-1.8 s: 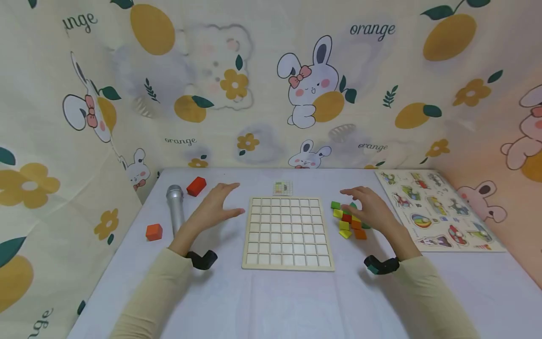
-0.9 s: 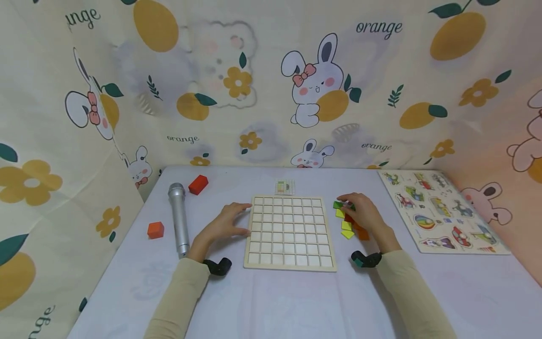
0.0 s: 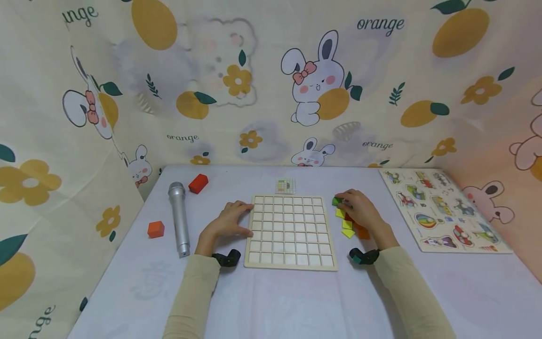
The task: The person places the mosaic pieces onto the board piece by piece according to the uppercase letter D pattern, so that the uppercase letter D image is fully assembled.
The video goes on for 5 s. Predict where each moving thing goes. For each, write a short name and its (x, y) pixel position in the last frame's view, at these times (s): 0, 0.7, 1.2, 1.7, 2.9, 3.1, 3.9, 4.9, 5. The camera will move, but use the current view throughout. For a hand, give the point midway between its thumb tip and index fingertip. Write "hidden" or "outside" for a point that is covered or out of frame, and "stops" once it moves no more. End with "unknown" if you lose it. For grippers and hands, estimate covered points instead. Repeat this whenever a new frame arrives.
light green square tile: (336, 202) (289, 203) (270, 210) stops
light green square tile: (350, 211) (350, 211) (350, 211) (350, 211) hidden hidden (350, 208) (308, 198) (301, 199)
right hand: (341, 202) (294, 202) (275, 209) (274, 209) (341, 204) (350, 206) (355, 208) (314, 197) (306, 198)

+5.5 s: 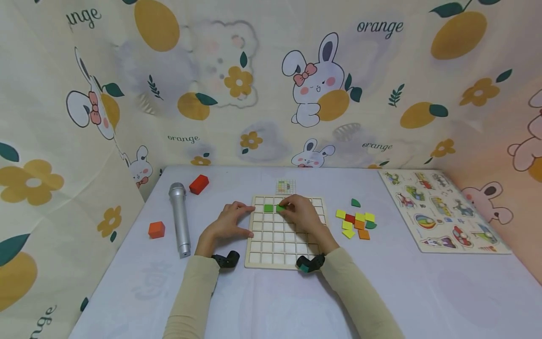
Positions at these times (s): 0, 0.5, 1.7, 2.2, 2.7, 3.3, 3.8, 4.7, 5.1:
yellow mosaic tile: (340, 214) (340, 214) (340, 214) (341, 214) (341, 213) (317, 201) (290, 208) stops
right hand: (285, 209) (283, 209) (293, 206) (334, 208) (344, 214) (321, 201) (295, 207) (293, 210) (304, 202)

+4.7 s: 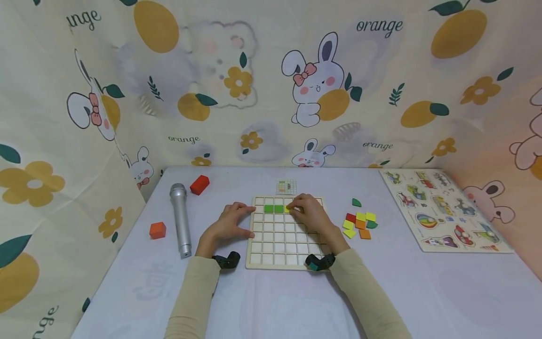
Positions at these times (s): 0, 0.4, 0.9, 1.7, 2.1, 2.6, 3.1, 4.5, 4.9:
dark green quarter-circle tile: (357, 202) (357, 202) (356, 202) (356, 202) (339, 201) (305, 213) (298, 217) stops
right hand: (293, 210) (305, 202) (344, 196) (359, 203) (341, 202) (308, 214) (302, 219) (343, 211) (355, 216)

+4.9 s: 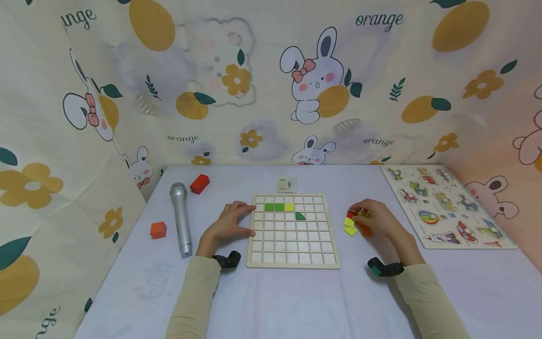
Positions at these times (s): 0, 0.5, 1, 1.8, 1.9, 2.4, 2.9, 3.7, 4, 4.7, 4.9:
red square tile: (351, 214) (351, 211) (323, 209) (301, 225) stops
dark green quarter-circle tile: (373, 222) (373, 222) (373, 222) (373, 222) (373, 222) (373, 222) (373, 221) (374, 220) (373, 221) (318, 227) (304, 234)
right hand: (356, 214) (355, 212) (327, 211) (307, 227) (308, 226) (314, 221) (356, 217) (378, 221) (375, 223) (323, 225) (310, 230)

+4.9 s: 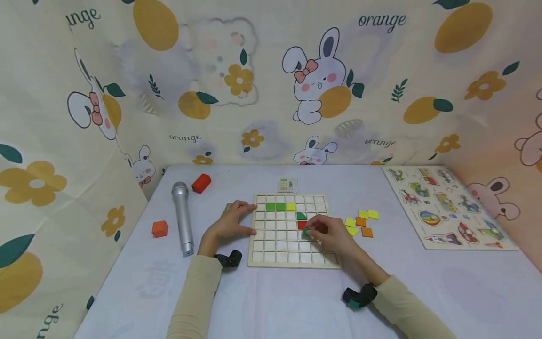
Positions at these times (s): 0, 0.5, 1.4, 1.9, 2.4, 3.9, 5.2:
yellow quarter-circle tile: (352, 231) (352, 231) (352, 231) (352, 231) (349, 230) (292, 246) (293, 245)
right hand: (312, 230) (307, 233) (313, 229) (349, 223) (354, 230) (299, 247) (306, 237)

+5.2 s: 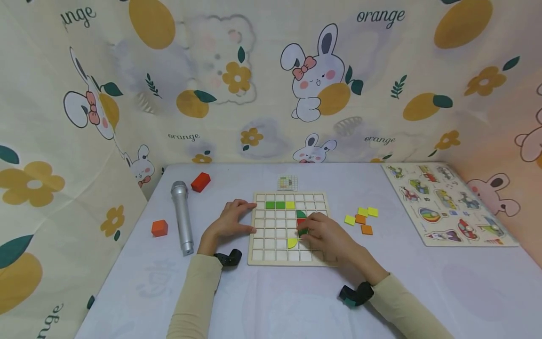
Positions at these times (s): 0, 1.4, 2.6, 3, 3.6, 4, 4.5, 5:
orange square tile: (360, 219) (360, 220) (295, 237) (282, 245) stops
right hand: (305, 236) (364, 223) (298, 238) (286, 246) (285, 245) (287, 242) (323, 228) (363, 229)

